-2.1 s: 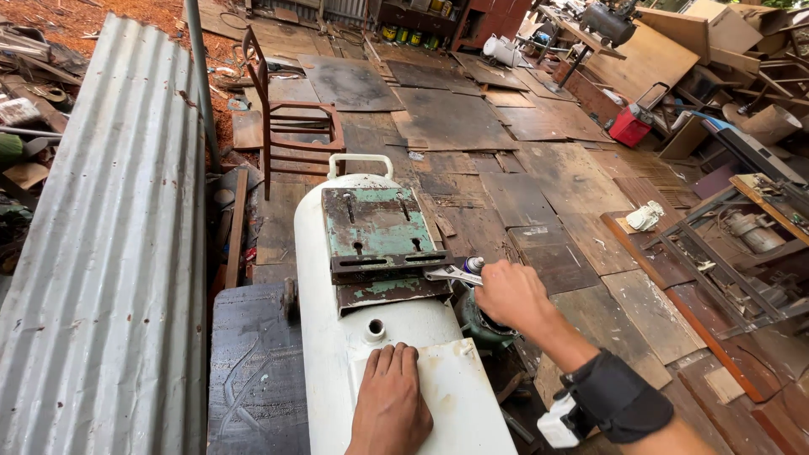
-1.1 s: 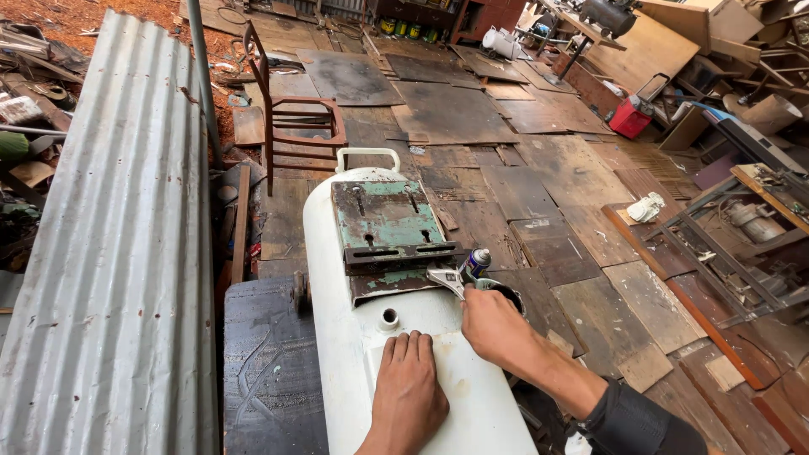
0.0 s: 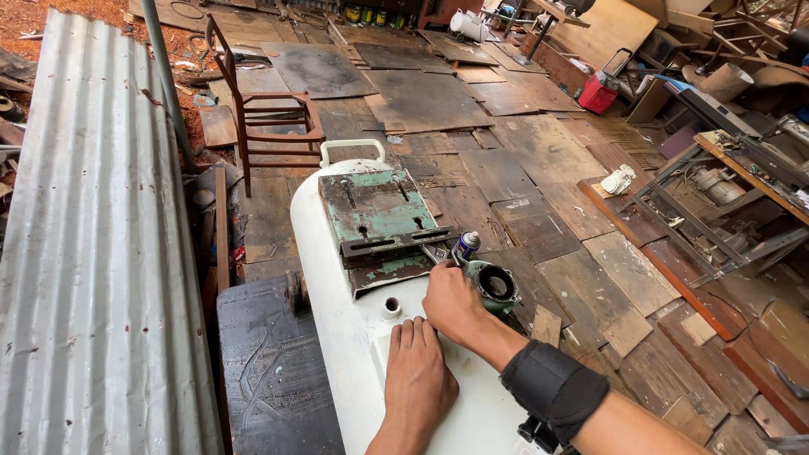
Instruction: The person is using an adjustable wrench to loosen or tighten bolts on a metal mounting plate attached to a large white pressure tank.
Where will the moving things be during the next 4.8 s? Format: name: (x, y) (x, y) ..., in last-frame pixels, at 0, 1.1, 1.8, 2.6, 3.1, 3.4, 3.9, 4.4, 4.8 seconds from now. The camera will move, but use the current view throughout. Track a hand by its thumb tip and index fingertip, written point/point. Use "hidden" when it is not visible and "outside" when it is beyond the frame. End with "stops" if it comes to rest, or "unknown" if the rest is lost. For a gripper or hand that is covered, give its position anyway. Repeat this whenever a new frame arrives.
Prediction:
silver adjustable wrench: (441, 259) (447, 266) (456, 248) (471, 266) (451, 266) (446, 259) stops
right hand: (437, 292)/(441, 290) (473, 289)/(458, 266) (489, 249)/(465, 231) (487, 287)/(485, 270) (463, 285)/(464, 272) (455, 291)/(461, 288) (453, 294)/(458, 260) (459, 285)/(461, 263) (456, 290)/(458, 271)

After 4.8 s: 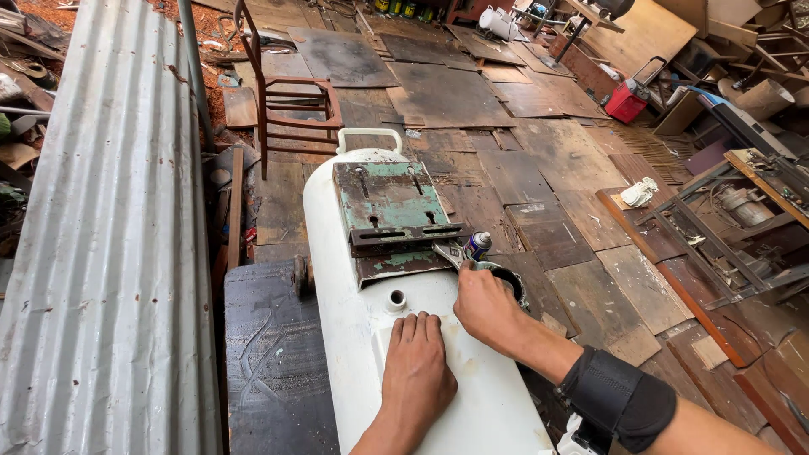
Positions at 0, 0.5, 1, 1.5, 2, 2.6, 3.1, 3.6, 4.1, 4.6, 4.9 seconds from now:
silver adjustable wrench: (455, 259) (466, 262) (469, 261) (475, 246) (481, 251) (489, 267) (472, 266) (466, 264) (468, 263) (466, 262) (461, 258)
right hand: (467, 291)/(471, 272) (490, 282)/(480, 266) (494, 288)/(475, 252) (505, 250)/(492, 241) (510, 259)/(498, 241) (520, 290)/(529, 285) (500, 301)/(499, 282) (487, 289)/(491, 283) (487, 286)/(495, 279) (481, 288)/(489, 277) (467, 299)/(478, 279)

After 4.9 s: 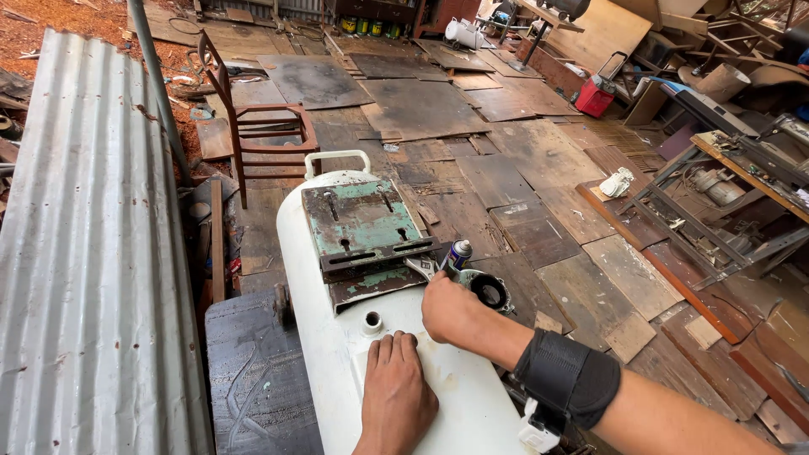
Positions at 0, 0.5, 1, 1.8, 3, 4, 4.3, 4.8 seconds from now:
silver adjustable wrench: (427, 270) (437, 271) (443, 272) (449, 258) (453, 278) (455, 294) (434, 286) (411, 276)
left hand: (417, 384)/(405, 340) (413, 383)/(406, 342) (411, 382)/(405, 341) (408, 392)/(402, 353) (410, 390)/(404, 349) (415, 391)/(409, 357) (413, 398)/(407, 359) (401, 389)/(396, 353)
right hand: (436, 311)/(447, 289) (461, 297)/(460, 280) (470, 294)/(468, 286) (482, 262)/(475, 254) (468, 288)/(477, 293) (472, 314)/(483, 319) (443, 303)/(456, 318) (419, 310)/(429, 310)

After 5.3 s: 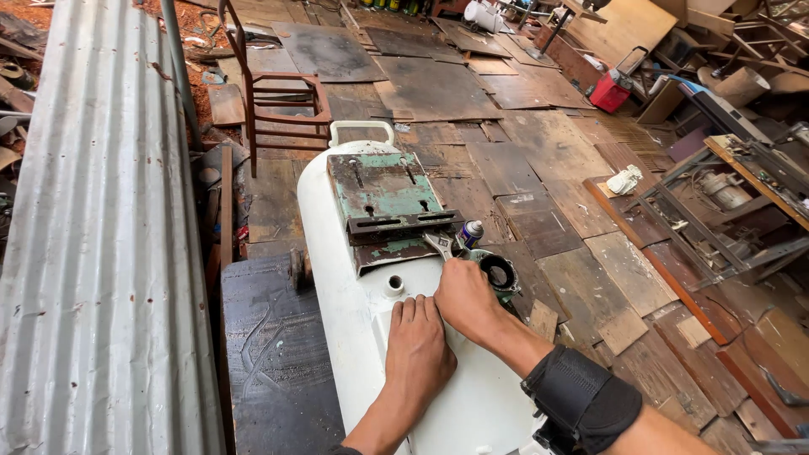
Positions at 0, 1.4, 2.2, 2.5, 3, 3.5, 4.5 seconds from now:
silver adjustable wrench: (445, 249) (451, 249) (470, 246) (492, 243) (492, 264) (481, 260) (466, 264)
right hand: (445, 286)/(451, 289) (460, 278)/(460, 279) (508, 269)/(498, 257) (524, 263)/(519, 250) (499, 281)/(506, 273) (482, 269)/(483, 286) (471, 275)/(471, 280)

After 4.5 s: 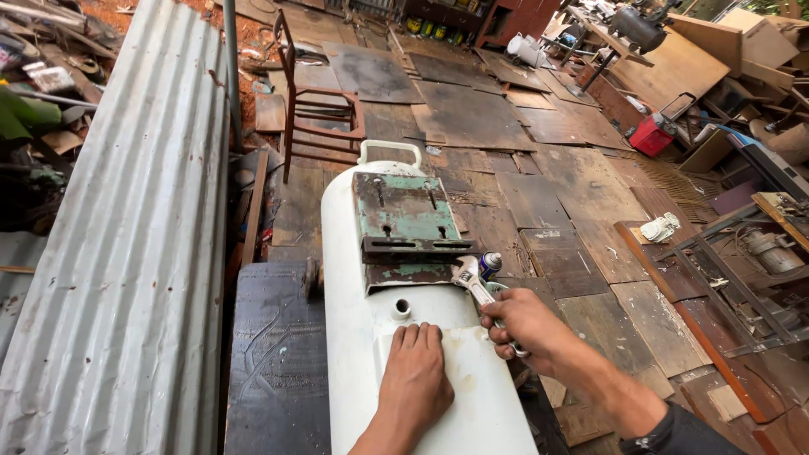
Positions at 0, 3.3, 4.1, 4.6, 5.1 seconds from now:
silver adjustable wrench: (482, 293) (533, 379) (476, 298) (467, 295) (468, 298)
left hand: (434, 371)/(434, 341) (521, 363)/(511, 349) (461, 394)/(436, 350) stops

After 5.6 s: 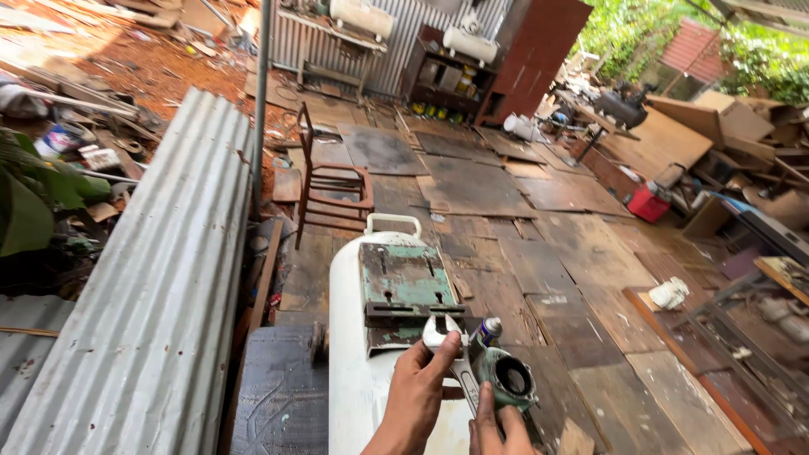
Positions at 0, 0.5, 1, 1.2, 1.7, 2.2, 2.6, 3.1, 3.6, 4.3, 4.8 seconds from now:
silver adjustable wrench: (460, 365) (472, 372) (464, 343) (457, 335) (457, 337) (456, 340) (455, 334) (463, 335) (475, 335) (486, 336) (490, 334)
left hand: (450, 338)/(461, 351) (471, 360)/(475, 351) (445, 403)/(429, 378) (442, 413)/(431, 387) (440, 429)/(437, 385) (441, 429)/(435, 398) (436, 423)/(433, 405) (438, 419)/(433, 406) (435, 416)/(427, 406) (439, 414)/(431, 410) (445, 415)/(436, 410)
right hand: (476, 425)/(486, 383) (477, 433)/(492, 388) (467, 384)/(475, 383) (456, 370)/(461, 372) (447, 375)/(456, 368) (446, 380)/(464, 361) (442, 368)/(450, 362) (470, 362)/(470, 363) (490, 353)/(487, 344) (500, 342)/(494, 331) (499, 341)/(498, 341)

